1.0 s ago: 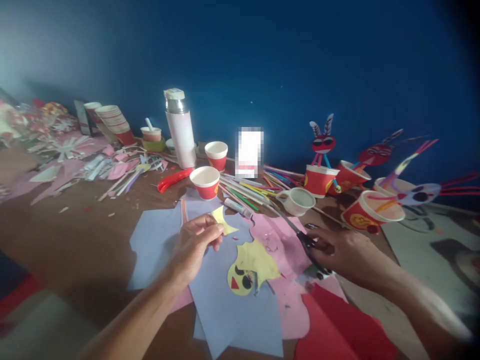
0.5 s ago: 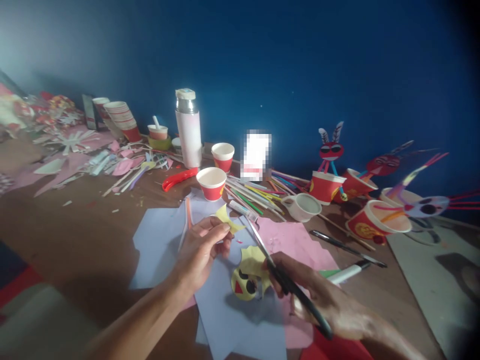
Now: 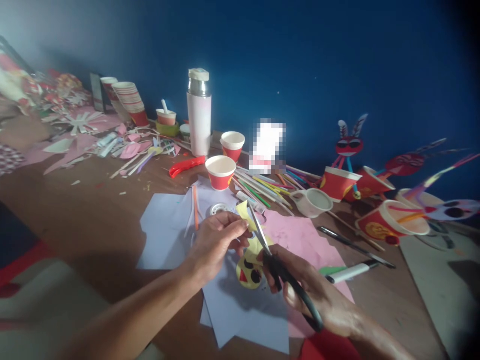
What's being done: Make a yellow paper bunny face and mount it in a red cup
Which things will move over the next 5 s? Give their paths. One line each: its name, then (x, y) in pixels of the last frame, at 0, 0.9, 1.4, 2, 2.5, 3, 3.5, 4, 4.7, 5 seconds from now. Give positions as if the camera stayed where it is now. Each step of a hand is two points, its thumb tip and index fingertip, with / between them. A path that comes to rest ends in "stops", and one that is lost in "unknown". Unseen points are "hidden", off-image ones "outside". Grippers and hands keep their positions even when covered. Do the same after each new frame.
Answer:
right hand: (279, 287)/(270, 281) (277, 284)/(265, 277) (276, 286)/(261, 270) (273, 285)/(261, 271) (272, 288)/(261, 272) (271, 287)/(257, 271) (269, 285)/(256, 275) (269, 285)/(257, 272) (266, 283)/(255, 274) (262, 284)/(253, 283)

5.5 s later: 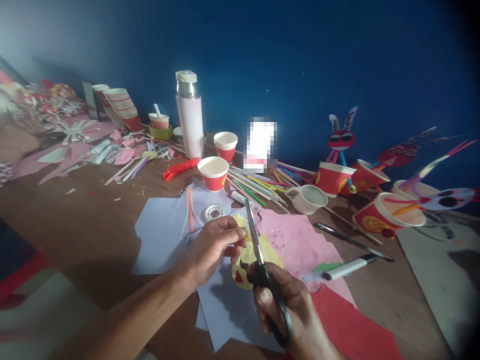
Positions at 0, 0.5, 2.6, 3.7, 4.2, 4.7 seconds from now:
black-handled scissors: (261, 268) (268, 259) (264, 269) (267, 264) (284, 239) (293, 234)
small yellow paper ear piece: (241, 226) (240, 226) hidden (242, 229) (246, 239) (248, 250)
right hand: (254, 288)/(244, 278) (262, 284)/(260, 269) (256, 292)/(253, 288) (260, 279)/(252, 274) (275, 252)/(272, 240) (283, 249)/(279, 232)

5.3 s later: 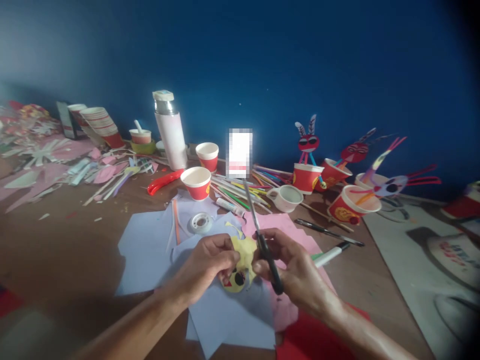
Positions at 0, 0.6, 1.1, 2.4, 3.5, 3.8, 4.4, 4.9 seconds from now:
black-handled scissors: (261, 240) (260, 244) (255, 251) (256, 261) (258, 264) stops
small yellow paper ear piece: (239, 258) (246, 256) (243, 272) (228, 247) (230, 248) (231, 244) (230, 249) (227, 252)
left hand: (239, 256)/(233, 262) (245, 259)/(245, 265) (241, 262)/(248, 258) (227, 243)/(225, 247) (229, 241)/(227, 247) (228, 239)/(228, 246) (227, 242)/(226, 245) (227, 245)/(224, 249)
right hand: (249, 264)/(255, 239) (244, 275)/(251, 247) (251, 296)/(246, 266) (255, 290)/(253, 268) (254, 291)/(252, 271) (257, 285)/(253, 268) (254, 291)/(252, 274) (257, 292)/(251, 270)

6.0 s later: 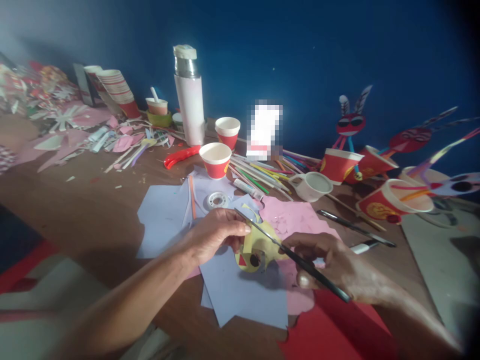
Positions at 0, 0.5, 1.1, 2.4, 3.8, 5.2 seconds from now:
black-handled scissors: (285, 250) (286, 249) (290, 240) (315, 247) (318, 220) (318, 220)
small yellow paper ear piece: (247, 239) (248, 239) (249, 236) (246, 222) (262, 231) (271, 230)
left hand: (252, 232)/(248, 236) (252, 232)/(246, 238) (252, 229)/(246, 235) (249, 218)/(245, 226) (257, 229)/(254, 236) (273, 238)/(264, 244)
right hand: (289, 280)/(279, 259) (292, 281)/(280, 259) (292, 264)/(283, 244) (325, 258)/(317, 248) (267, 231)/(276, 243) (275, 229)/(274, 237)

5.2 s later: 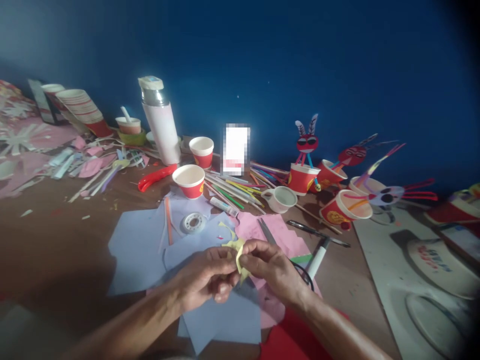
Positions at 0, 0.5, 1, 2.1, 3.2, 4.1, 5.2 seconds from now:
small yellow paper ear piece: (239, 255) (243, 253) (275, 226) (279, 227) (257, 250) (255, 250) (253, 243)
round yellow paper bunny face: (225, 279) (225, 279) (225, 279) (225, 279) (226, 279) (223, 288) (243, 262)
jagged yellow paper scrap: (243, 259) (243, 259) (243, 259) (250, 218) stops
left hand: (240, 262)/(235, 268) (236, 252)/(226, 262) (230, 255)/(230, 257) (239, 206)/(240, 211) (220, 259)/(223, 265) (216, 268)/(217, 276) (241, 253)/(240, 261)
right hand: (240, 257)/(243, 261) (247, 244)/(245, 253) (270, 231)/(274, 241) (278, 229)/(283, 243) (256, 255)/(266, 268) (256, 255)/(265, 268) (251, 248)/(258, 262)

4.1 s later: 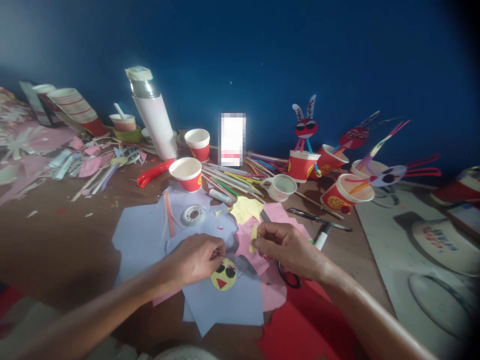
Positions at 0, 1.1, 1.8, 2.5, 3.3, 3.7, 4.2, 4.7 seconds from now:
small yellow paper ear piece: (253, 237) (251, 230) (247, 235) (245, 239) (245, 239) (243, 240) (241, 233) (240, 235)
small yellow paper ear piece: hidden hidden hidden hidden (219, 243) (219, 245) (230, 263) (234, 268)
round yellow paper bunny face: (223, 275) (241, 247) (241, 246) (237, 245) (238, 247) (239, 248) (238, 242) (232, 240)
left hand: (216, 257)/(218, 265) (240, 241)/(239, 249) (244, 247)/(237, 255) (227, 263)/(240, 262) (216, 233)/(229, 227) (217, 231)/(232, 231) (226, 239)/(244, 243) (235, 260)/(232, 275)
right hand: (254, 242)/(264, 254) (250, 236)/(257, 249) (249, 237)/(254, 246) (249, 245)/(251, 255) (252, 242)/(255, 253) (251, 238)/(252, 247) (240, 252)/(235, 253) (244, 250)/(240, 250)

